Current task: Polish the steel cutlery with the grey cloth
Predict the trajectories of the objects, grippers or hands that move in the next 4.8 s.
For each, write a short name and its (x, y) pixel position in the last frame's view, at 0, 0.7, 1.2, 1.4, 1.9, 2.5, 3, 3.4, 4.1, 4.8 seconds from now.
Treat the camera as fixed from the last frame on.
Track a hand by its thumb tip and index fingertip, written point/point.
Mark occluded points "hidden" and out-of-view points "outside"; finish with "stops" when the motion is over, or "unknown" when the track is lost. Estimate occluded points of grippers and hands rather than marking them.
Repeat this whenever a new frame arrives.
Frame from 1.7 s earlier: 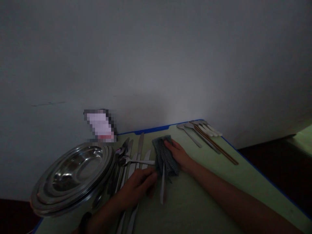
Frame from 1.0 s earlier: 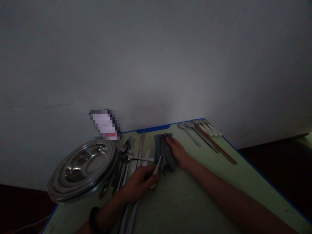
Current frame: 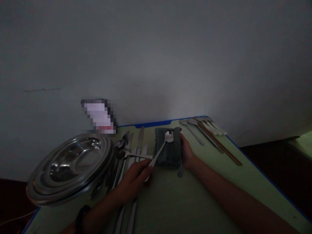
steel spoon with round bowl: (158, 154) (159, 161) (159, 162) (159, 160) (158, 156) (158, 158) stops
left hand: (153, 167)/(153, 180) (159, 174)/(160, 182) (159, 174)/(158, 183) (158, 173)/(156, 184) (156, 165)/(156, 175) (157, 168)/(155, 180) (157, 169)/(155, 182) stops
right hand: (174, 133)/(164, 135) (167, 144)/(164, 138) (171, 132)/(164, 135) (166, 137)/(164, 135) (169, 144)/(167, 137) (169, 145)/(166, 137) (169, 138)/(166, 137) (165, 144)/(164, 138) (166, 146)/(165, 139) (167, 146)/(164, 138)

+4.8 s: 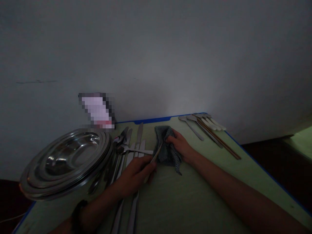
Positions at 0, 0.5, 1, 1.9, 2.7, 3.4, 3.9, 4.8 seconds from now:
steel spoon with round bowl: (157, 153) (157, 154) (156, 160) (158, 154) (160, 153) (161, 151) (162, 156) (162, 153)
left hand: (157, 163)/(153, 176) (157, 163)/(153, 176) (156, 168)/(154, 181) (157, 166)/(160, 172) (156, 172)/(161, 173) (151, 174)/(145, 177) (154, 178)/(150, 177) (163, 180)/(147, 177)
right hand: (166, 140)/(163, 133) (165, 131)/(164, 131) (164, 132)/(164, 138) (170, 126)/(167, 131) (171, 132)/(169, 131) (177, 123)/(166, 128) (176, 129)/(168, 130) (178, 123)/(166, 125)

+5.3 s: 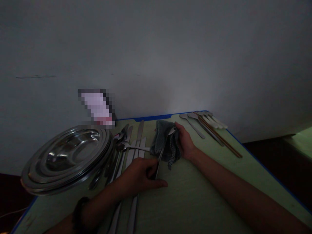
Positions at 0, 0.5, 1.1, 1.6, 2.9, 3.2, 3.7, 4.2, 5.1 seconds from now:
grey cloth: (166, 140) (166, 141) (165, 148) (164, 146) (165, 143) (164, 145) (167, 146) stops
steel spoon with round bowl: (162, 151) (162, 151) (155, 151) (157, 155) (159, 156) (157, 155) (158, 153) (160, 148) (160, 144)
left hand: (165, 184)/(149, 176) (166, 187)/(161, 166) (162, 181)/(157, 174) (155, 180)/(156, 182) (153, 182)/(156, 184) (154, 181)/(155, 184) (157, 174)/(155, 173) (155, 157)/(151, 157) (155, 155)/(152, 147)
right hand: (174, 123)/(164, 126) (173, 123)/(163, 123) (168, 128)/(158, 124) (164, 131)/(162, 126) (168, 127)/(167, 129) (166, 129)/(164, 130) (165, 135)/(164, 130) unknown

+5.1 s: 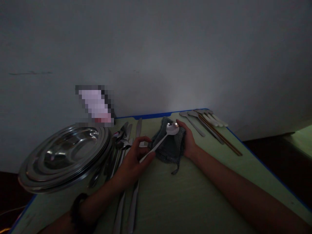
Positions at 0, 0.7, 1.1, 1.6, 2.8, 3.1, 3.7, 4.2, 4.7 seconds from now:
grey cloth: (169, 143) (166, 138) (162, 139) (164, 141) (165, 137) (164, 139) (162, 143) (167, 161) (172, 166)
steel spoon with round bowl: (159, 142) (153, 138) (153, 146) (153, 146) (157, 144) (156, 144) (160, 135) (159, 148) (155, 150)
left hand: (155, 153)/(152, 145) (150, 148)/(149, 143) (151, 154)/(155, 154) (152, 153)/(154, 151) (152, 157)/(155, 159) (152, 155)/(154, 152) (155, 158)/(153, 152) (145, 143)/(146, 135) (141, 141)/(143, 142)
right hand: (175, 121)/(167, 127) (174, 127)/(171, 125) (165, 130)/(165, 124) (165, 128)/(164, 127) (171, 122)/(167, 123) (167, 125)/(166, 125) (167, 127)/(165, 129) (154, 151)/(158, 155) (159, 158)/(163, 162)

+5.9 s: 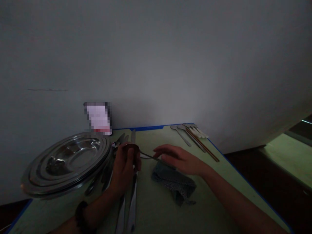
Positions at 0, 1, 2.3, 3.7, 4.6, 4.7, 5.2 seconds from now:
grey cloth: (174, 182) (174, 182) (170, 170) (168, 169) (166, 169) (165, 170) (162, 165)
steel spoon with round bowl: (149, 156) (182, 133) (181, 137) stops
small steel spoon: (136, 156) (136, 156) (131, 160) (132, 157) (139, 156) (139, 156) (143, 149)
left hand: (135, 148)/(135, 148) (151, 159)/(154, 160) (145, 168)/(150, 162) (142, 162)/(146, 155) (145, 162)/(145, 159) (144, 161)/(145, 156) (143, 161)/(145, 152)
right hand: (162, 158)/(154, 153) (184, 136)/(182, 133) (166, 151)/(166, 151) (165, 150)/(165, 150) (160, 160)/(156, 153) (159, 164)/(152, 155) (160, 157)/(159, 151)

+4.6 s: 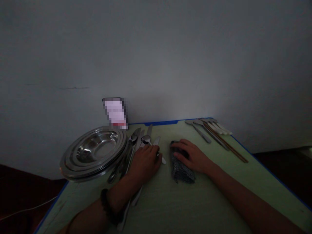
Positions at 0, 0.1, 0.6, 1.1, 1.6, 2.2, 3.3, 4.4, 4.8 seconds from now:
grey cloth: (182, 164) (180, 165) (177, 160) (178, 160) (178, 161) (178, 161) (178, 161) (180, 154) (173, 140)
small steel spoon: (154, 149) (154, 149) (157, 143) (156, 145) (152, 148) (151, 149) (161, 145) (157, 144) (163, 145)
left hand: (160, 155)/(159, 152) (158, 155)/(159, 149) (157, 155)/(159, 145) (157, 157)/(164, 149) (160, 159)/(160, 157) (161, 157)/(159, 157) (159, 158)/(161, 157) (158, 158)/(161, 154) (156, 148)/(161, 149)
right hand: (175, 154)/(171, 147) (174, 158)/(166, 149) (175, 151)/(173, 145) (177, 154)/(168, 151) (175, 152)/(175, 149) (175, 152)/(174, 149) (175, 152)/(174, 149) (177, 151)/(182, 145) (173, 133)/(175, 137)

